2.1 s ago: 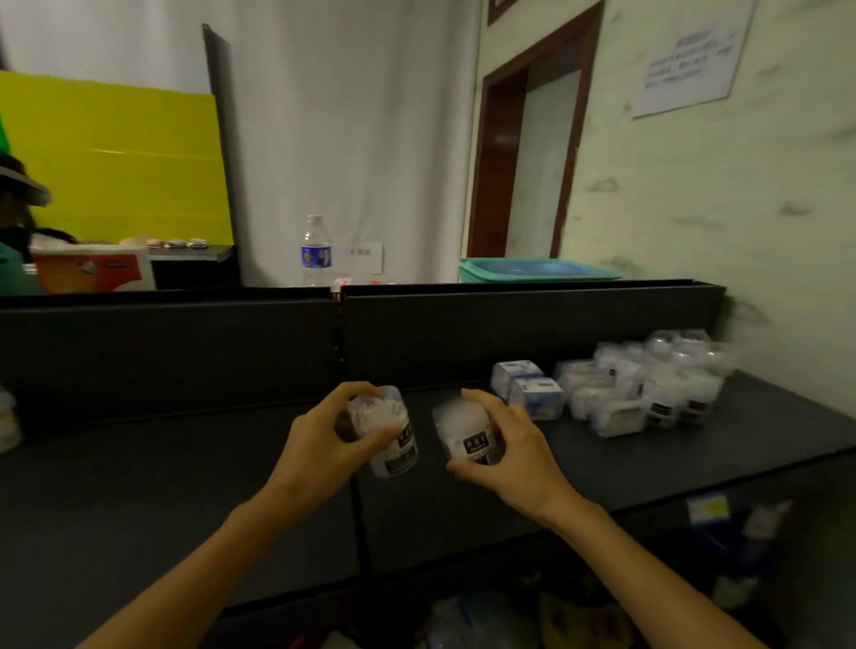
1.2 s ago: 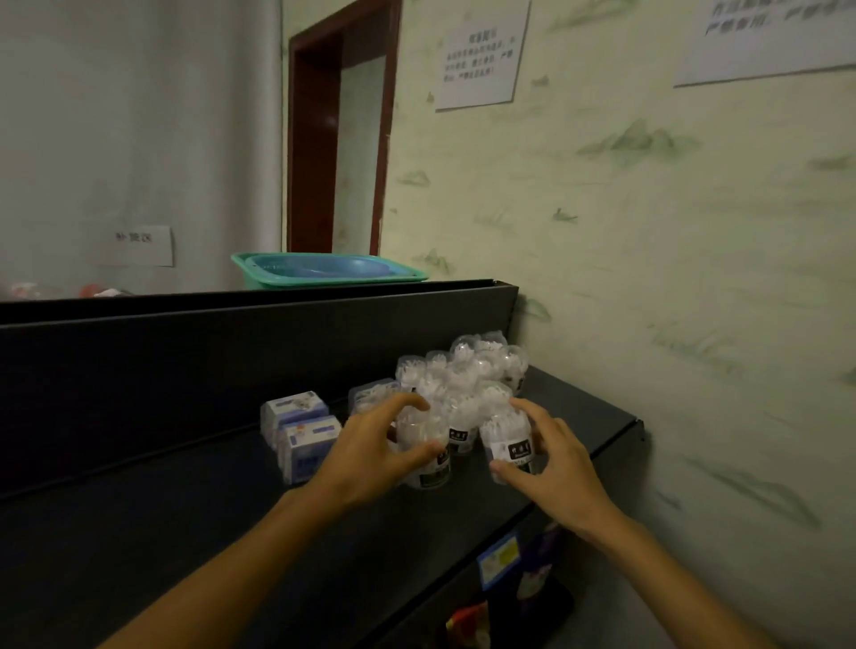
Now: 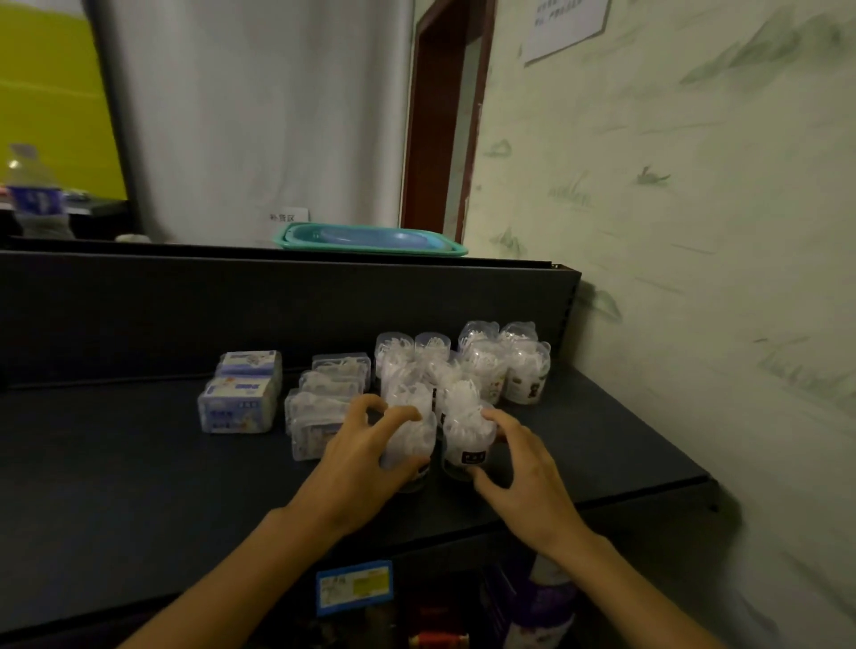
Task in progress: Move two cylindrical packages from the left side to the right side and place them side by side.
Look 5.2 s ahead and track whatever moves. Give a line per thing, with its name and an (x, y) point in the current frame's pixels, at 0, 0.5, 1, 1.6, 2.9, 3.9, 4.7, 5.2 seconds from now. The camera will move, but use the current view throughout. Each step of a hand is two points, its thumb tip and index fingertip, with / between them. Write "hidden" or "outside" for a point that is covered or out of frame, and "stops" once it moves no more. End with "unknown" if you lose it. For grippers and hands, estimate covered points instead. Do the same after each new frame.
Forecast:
left hand: (426, 463)/(425, 413) (428, 437)/(427, 388) (329, 436)/(324, 378) outside outside outside outside outside
right hand: (468, 468)/(479, 408) (460, 452)/(468, 394) (381, 396)/(384, 342) outside outside outside outside outside

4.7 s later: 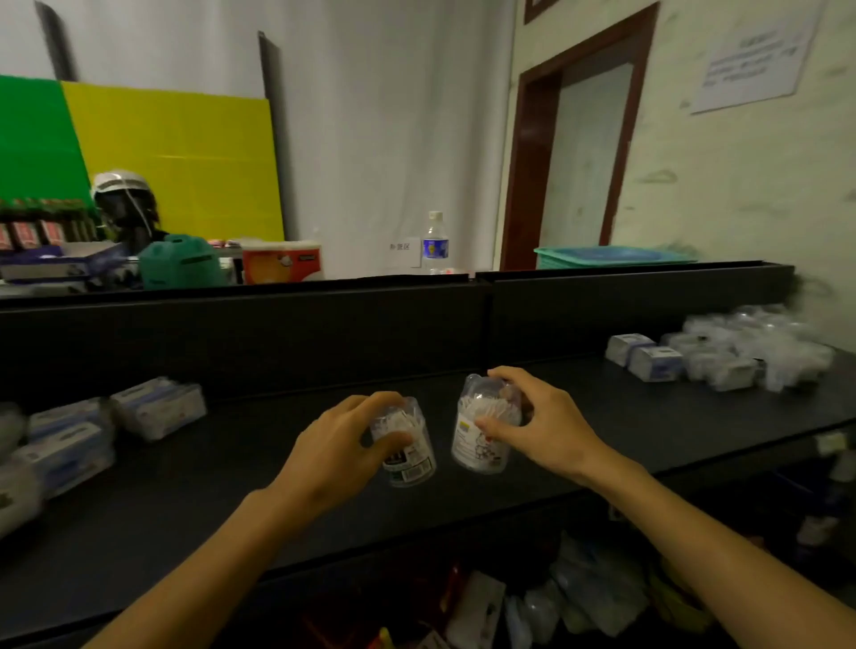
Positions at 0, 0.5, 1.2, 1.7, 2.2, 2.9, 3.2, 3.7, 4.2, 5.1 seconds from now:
clear cylindrical tub with black label: (403, 442) (657, 411) (792, 375) (832, 325) outside outside outside outside outside hidden
clear domed jar with white label: (484, 424) (781, 407) outside outside outside outside outside outside hidden hidden
left hand: (405, 432)/(406, 389) (651, 399)/(641, 368) (794, 371)/(782, 344) (840, 318)/(814, 303) outside/(829, 301) outside/(844, 353) outside/(841, 354) outside/(838, 353) (836, 357)/(795, 340) (600, 447)/(513, 417)
right hand: (480, 420)/(487, 369) (722, 412)/(721, 371) outside outside outside (833, 350)/(813, 321) (817, 347)/(797, 318) (809, 344)/(790, 313) (813, 310)/(793, 285) (563, 391)/(531, 354)

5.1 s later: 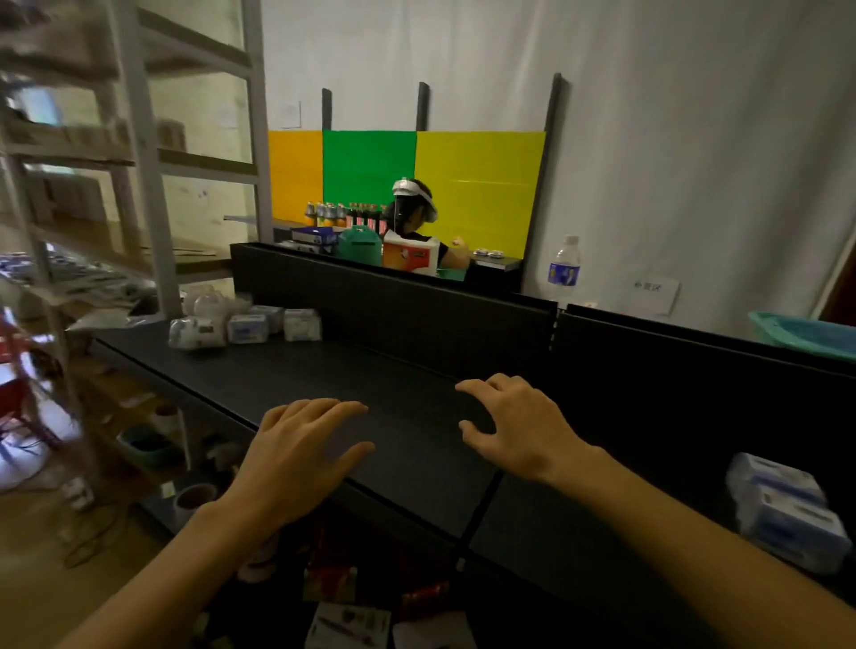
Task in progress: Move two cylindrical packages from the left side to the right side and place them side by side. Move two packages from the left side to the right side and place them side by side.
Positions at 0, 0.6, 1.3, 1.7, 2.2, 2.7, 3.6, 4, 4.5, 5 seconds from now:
clear domed jar with cartoon label: (197, 333) (197, 333) (197, 333) (194, 330) (176, 329) (188, 331) (338, 371) (492, 444) (628, 459) (729, 409)
small blue and white box: (247, 328) (247, 328) (247, 328) (247, 328) (244, 330) (257, 342) (413, 403) (613, 520) (789, 583) (805, 562)
left hand: (373, 450)/(369, 400) (264, 364)/(260, 354) (188, 337)/(188, 306) (180, 342)/(193, 309) (162, 339)/(182, 313) (179, 335)/(187, 310) (326, 377)/(341, 331) (479, 453)/(511, 397) (615, 465)/(651, 415) (716, 414)/(750, 366)
right hand: (453, 417)/(452, 369) (354, 348)/(354, 322) (286, 325)/(293, 306) (241, 327)/(255, 307) (217, 321)/(237, 320) (234, 338)/(265, 328) (386, 412)/(420, 376) (581, 529)/(634, 485) (762, 584)/(823, 548) (818, 554)/(837, 502)

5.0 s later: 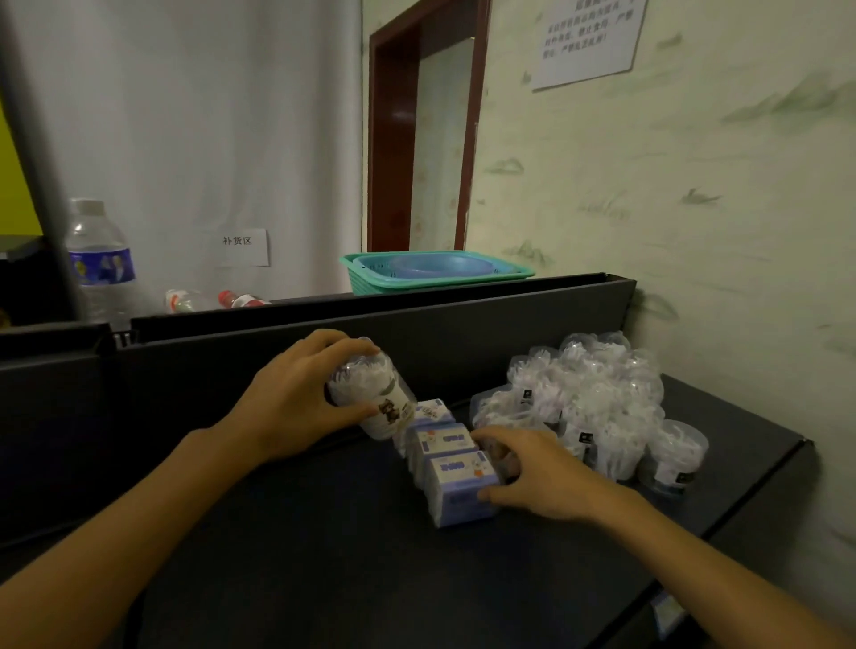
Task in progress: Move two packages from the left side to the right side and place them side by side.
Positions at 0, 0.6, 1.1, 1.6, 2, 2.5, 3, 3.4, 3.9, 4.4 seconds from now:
clear domed jar with cartoon label: (373, 393) (516, 351) (674, 348) (710, 368) (674, 390) (667, 387) (667, 387) hidden hidden hidden
left hand: (366, 409)/(374, 341) (518, 368)/(519, 306) (687, 363)/(678, 307) (722, 374)/(716, 333) (689, 391)/(686, 352) (700, 391)/(686, 345) (593, 440)/(563, 375) (319, 648)/(275, 518) unknown
right hand: (476, 488)/(464, 428) (606, 370)/(592, 334) (719, 366)/(702, 336) (761, 372)/(742, 343) (754, 383)/(734, 356) (728, 385)/(706, 352) (617, 406)/(586, 356) (367, 544)/(325, 448) outside unknown

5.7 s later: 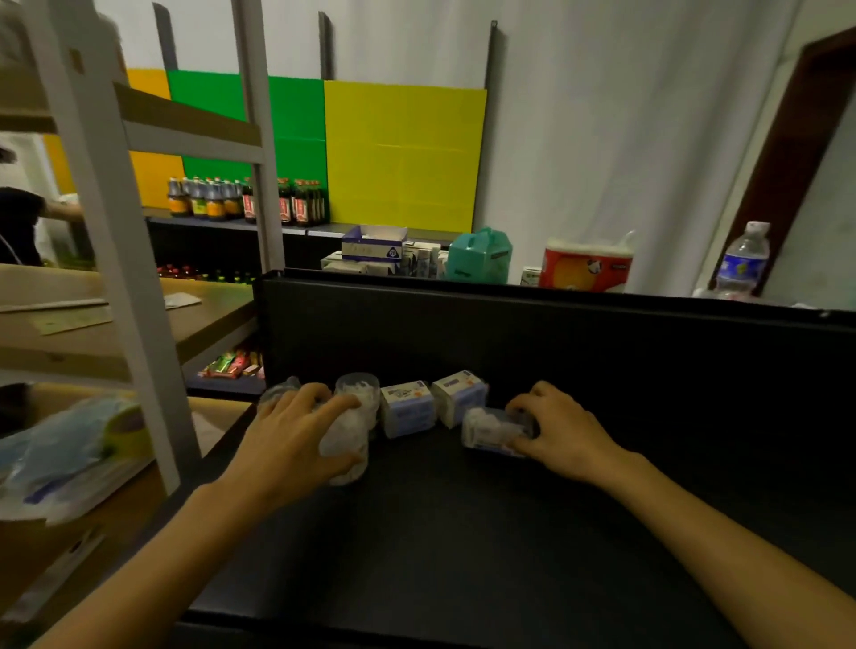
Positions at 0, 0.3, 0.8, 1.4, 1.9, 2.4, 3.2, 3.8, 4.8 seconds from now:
clear domed jar of floss picks: (342, 444) (355, 460) (387, 470) (679, 539) outside outside outside outside outside
clear flat rectangular floss box: (496, 431) (511, 444) (548, 490) outside outside outside outside outside outside
left hand: (357, 462)/(359, 389) (374, 467)/(368, 393) (404, 476)/(406, 413) (671, 543)/(687, 465) outside outside outside outside outside
right hand: (504, 438)/(501, 403) (519, 453)/(515, 415) (558, 506)/(555, 456) outside outside outside outside outside outside

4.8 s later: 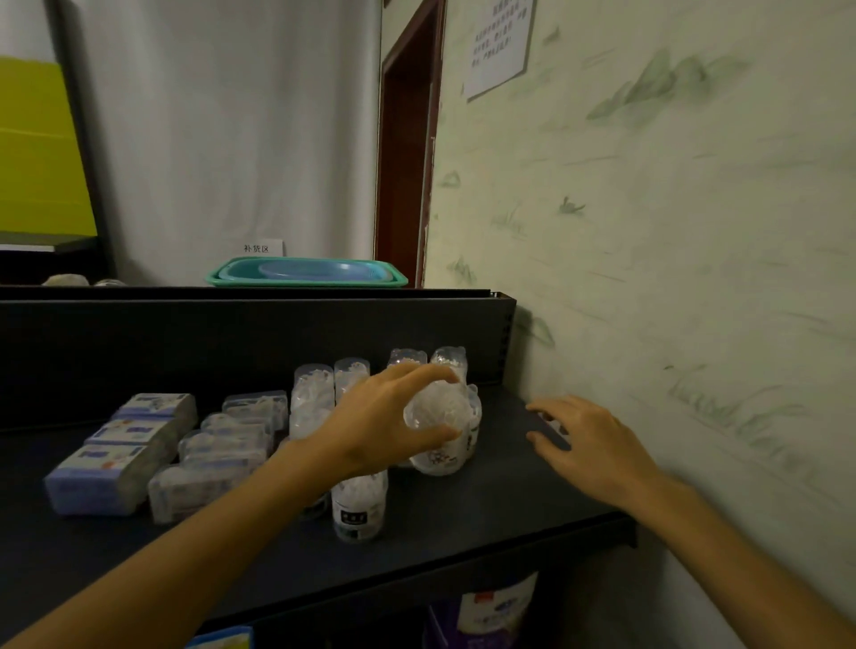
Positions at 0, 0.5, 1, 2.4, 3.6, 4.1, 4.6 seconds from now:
clear domed jar of floss picks: (439, 428) (429, 463) (417, 464) hidden hidden hidden hidden
left hand: (454, 430)/(458, 371) (445, 463)/(451, 412) (363, 464)/(366, 402) unknown
right hand: (526, 430)/(522, 400) (523, 447)/(517, 418) (404, 405)/(397, 366) outside outside outside outside

